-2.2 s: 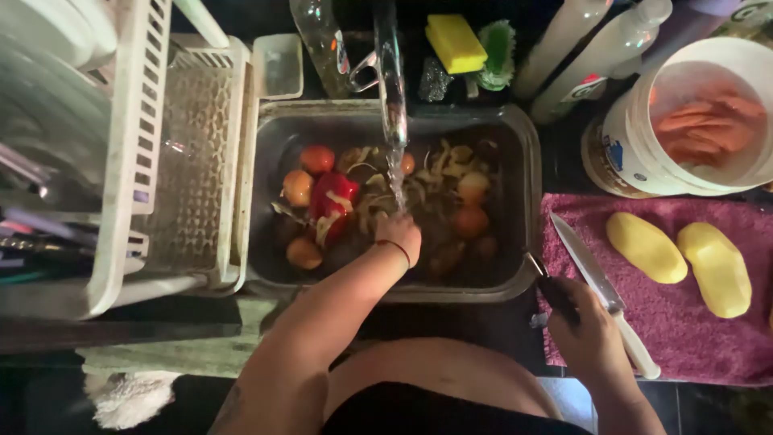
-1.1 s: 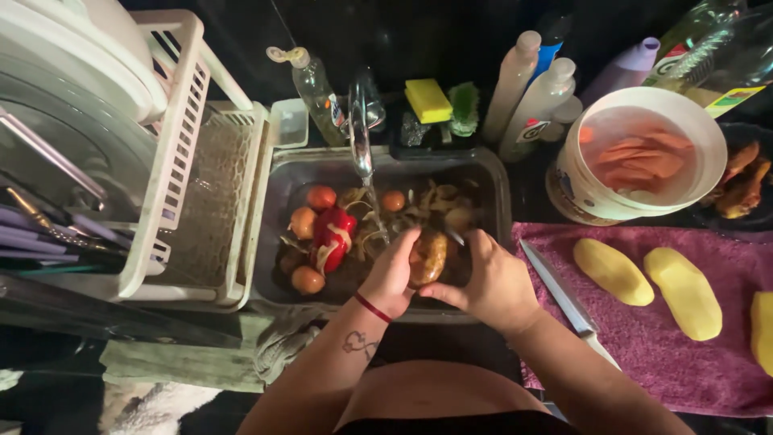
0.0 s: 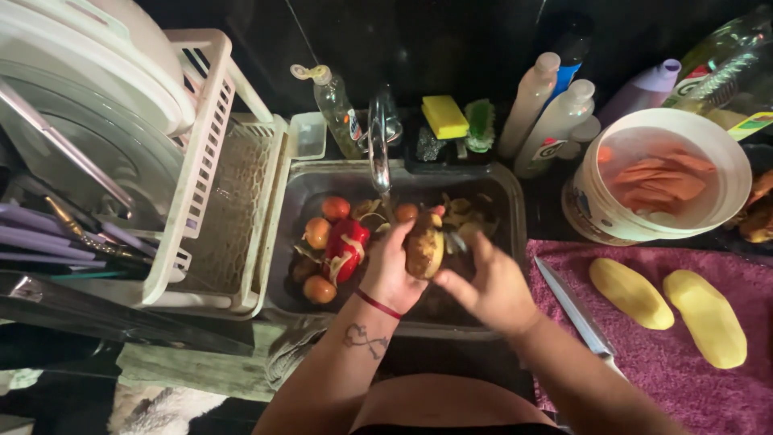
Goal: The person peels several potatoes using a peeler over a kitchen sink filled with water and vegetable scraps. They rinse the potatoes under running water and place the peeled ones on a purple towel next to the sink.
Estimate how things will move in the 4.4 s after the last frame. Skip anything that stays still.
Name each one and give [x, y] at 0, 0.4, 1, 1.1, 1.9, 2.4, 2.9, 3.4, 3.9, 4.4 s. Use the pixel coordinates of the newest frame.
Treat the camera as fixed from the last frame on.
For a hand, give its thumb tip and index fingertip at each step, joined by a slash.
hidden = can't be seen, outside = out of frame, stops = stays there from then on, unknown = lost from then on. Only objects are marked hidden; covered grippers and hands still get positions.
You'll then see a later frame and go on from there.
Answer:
black-handled vegetable peeler: [459, 248] [422, 281] [430, 270] [453, 243] [445, 254] [441, 229] [442, 207] [436, 235] [409, 253] [436, 218]
small oval potato: [424, 251] [418, 235] [419, 231] [419, 239] [397, 218] [417, 238] [420, 233] [413, 224] [408, 223] [417, 233]
left hand: [418, 218]/[429, 215] [416, 206]/[429, 211] [409, 207]/[424, 207] [412, 212]/[426, 206] [387, 194]/[401, 192] [412, 205]/[416, 205] [405, 196]/[421, 199] [399, 198]/[421, 195] [391, 196]/[418, 196] [406, 204]/[413, 206]
right hand: [427, 278]/[460, 237] [411, 311]/[429, 266] [418, 296]/[429, 257] [428, 267]/[449, 241] [424, 271]/[447, 253] [419, 250]/[442, 220] [446, 209]/[449, 201] [444, 238]/[439, 237] [424, 258]/[422, 251] [405, 249]/[440, 215]

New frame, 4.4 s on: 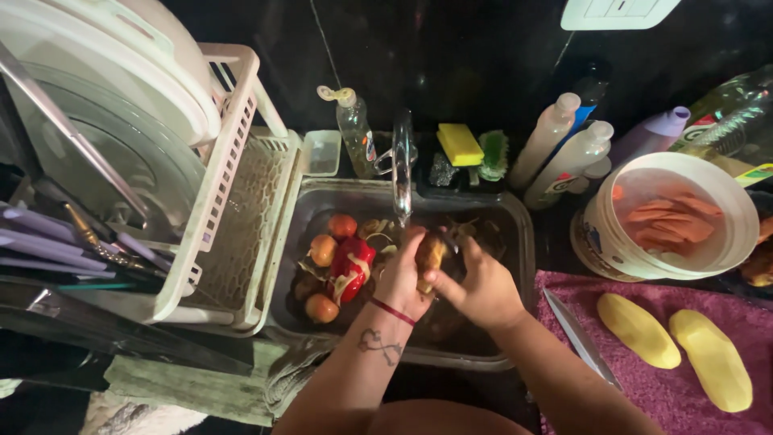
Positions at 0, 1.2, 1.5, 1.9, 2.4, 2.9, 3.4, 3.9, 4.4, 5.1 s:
black-handled vegetable peeler: [452, 245] [431, 290] [460, 240] [420, 279] [418, 280] [434, 249] [458, 261] [432, 267] [444, 258] [467, 290]
small oval potato: [430, 259] [419, 246] [429, 255] [417, 245] [415, 249] [419, 259] [421, 248] [421, 252] [421, 255] [412, 243]
left hand: [422, 229]/[427, 232] [411, 219]/[433, 214] [429, 225]/[430, 231] [408, 217]/[422, 222] [412, 225]/[421, 226] [414, 227]/[426, 228] [409, 223]/[412, 227] [410, 227]/[406, 240] [414, 231]/[417, 240] [406, 217]/[410, 220]
right hand: [421, 275]/[454, 242] [425, 300]/[438, 276] [426, 268]/[454, 232] [426, 292]/[425, 274] [435, 283]/[439, 280] [446, 261]/[453, 249] [420, 281]/[458, 251] [423, 275]/[452, 268] [416, 261]/[437, 259] [438, 295]/[463, 290]

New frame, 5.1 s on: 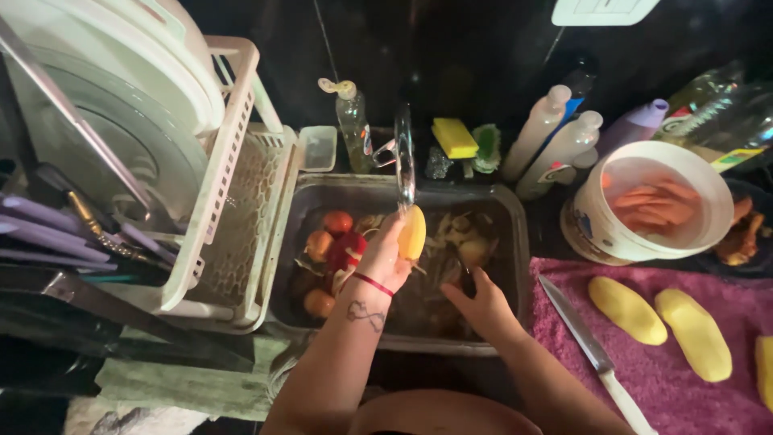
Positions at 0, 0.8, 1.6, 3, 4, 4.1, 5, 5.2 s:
black-handled vegetable peeler: [466, 278] [455, 251] [446, 256] [688, 379] [536, 329] [508, 312] [458, 289] [481, 244]
small oval potato: [412, 233] [427, 243] [403, 227] [651, 361] [644, 357] stops
long slender potato: hidden hidden hidden hidden [445, 298] [449, 290] [437, 260] [444, 266]
left hand: [406, 207]/[409, 211] [422, 216]/[416, 228] [389, 210]/[412, 225] [384, 287]/[393, 287] [461, 279]/[456, 287] [461, 258]/[467, 270] [425, 229]/[446, 233] [436, 239]/[444, 246]
right hand: [439, 283]/[461, 279] [423, 259]/[460, 250] [415, 257]/[436, 257] [657, 364]/[677, 387] [510, 338]/[530, 318] [480, 331]/[507, 309] [440, 295]/[452, 277] [445, 266]/[472, 231]

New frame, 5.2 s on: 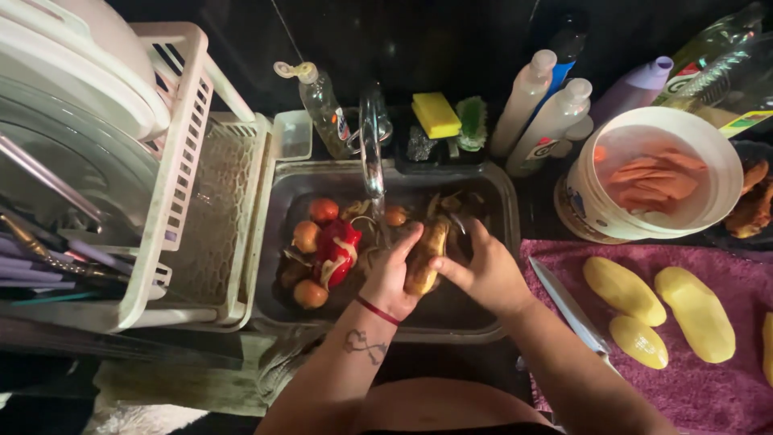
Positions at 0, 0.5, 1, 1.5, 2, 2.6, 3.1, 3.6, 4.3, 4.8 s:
black-handled vegetable peeler: [461, 234] [427, 285] [448, 244] [455, 224] [439, 273] [410, 280] [422, 268] [447, 226] [442, 235] [432, 240]
long slender potato: [428, 256] [414, 244] [419, 258] [419, 248] [410, 238] [407, 234] [414, 235] [419, 247] [416, 250] [412, 243]
left hand: [417, 229]/[427, 235] [399, 216]/[423, 220] [417, 224]/[418, 234] [406, 213]/[410, 214] [427, 263]/[398, 214] [397, 209]/[414, 215] [406, 215]/[420, 221] [416, 216]/[414, 219] [410, 215]/[412, 222] [401, 217]/[420, 214]
right hand: [423, 260]/[454, 219] [413, 310]/[424, 273] [429, 266]/[453, 243] [425, 252]/[453, 222] [425, 291]/[431, 269] [400, 309]/[416, 274] [407, 291]/[427, 261] [420, 252]/[450, 225] [424, 259]/[451, 236] [417, 269]/[448, 235]

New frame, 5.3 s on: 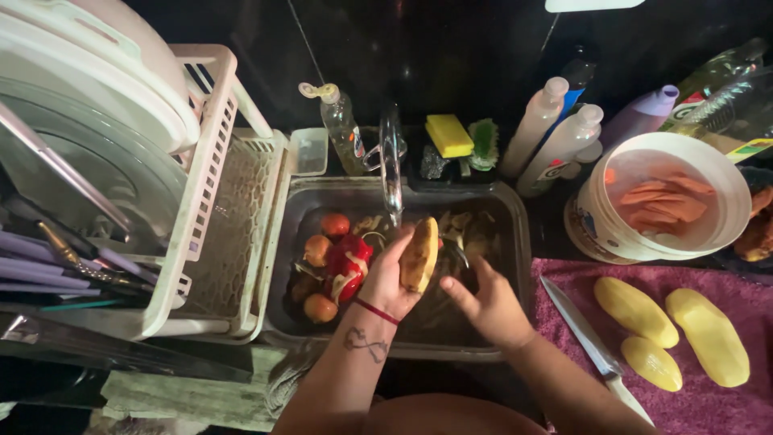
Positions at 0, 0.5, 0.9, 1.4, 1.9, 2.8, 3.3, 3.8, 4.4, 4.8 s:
black-handled vegetable peeler: [465, 266] [456, 248] [425, 294] [460, 256] [425, 289] [459, 270] [454, 253] [444, 269] [422, 275] [466, 276]
long slender potato: [419, 255] [425, 268] [423, 258] [421, 263] [410, 251] [406, 248] [427, 266] [423, 272] [416, 270] [406, 252]
left hand: [412, 227]/[423, 229] [414, 240]/[422, 239] [412, 230]/[431, 237] [414, 238]/[419, 230] [396, 226]/[422, 232] [394, 219]/[412, 229] [417, 248]/[429, 247] [417, 252]/[432, 251] [413, 241]/[428, 246] [403, 220]/[416, 223]
right hand: [439, 278]/[458, 264] [426, 278]/[456, 245] [418, 307]/[439, 293] [432, 282]/[458, 259] [418, 309]/[424, 271] [434, 274]/[451, 264] [415, 264]/[436, 264] [427, 280]/[450, 271] [415, 285]/[438, 267] [436, 276]/[459, 276]

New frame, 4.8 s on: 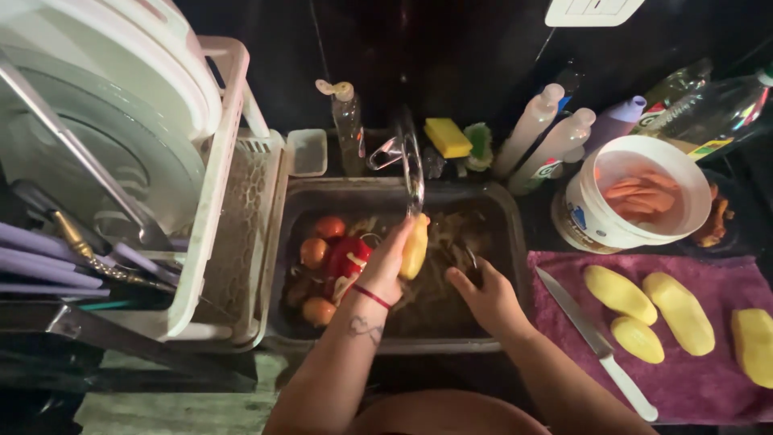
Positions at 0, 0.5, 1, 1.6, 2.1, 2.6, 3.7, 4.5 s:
black-handled vegetable peeler: [472, 267] [480, 291] [458, 262] [438, 269] [430, 257] [437, 248] [480, 237] [537, 283]
long slender potato: [414, 247] [425, 245] [431, 265] [431, 254] [426, 246] [414, 258] [421, 216] [493, 282]
left hand: [413, 215]/[421, 219] [424, 214]/[415, 215] [427, 229]/[413, 233] [426, 236]/[425, 240] [423, 228]/[433, 248] [405, 231]/[423, 253] [411, 185]/[440, 206] [442, 289]/[459, 265]
right hand: [445, 268]/[464, 268] [449, 297]/[473, 295] [441, 291]/[475, 263] [429, 277]/[452, 265] [422, 265]/[439, 252] [419, 257]/[435, 246] [454, 244]/[459, 235] [504, 285]/[508, 275]

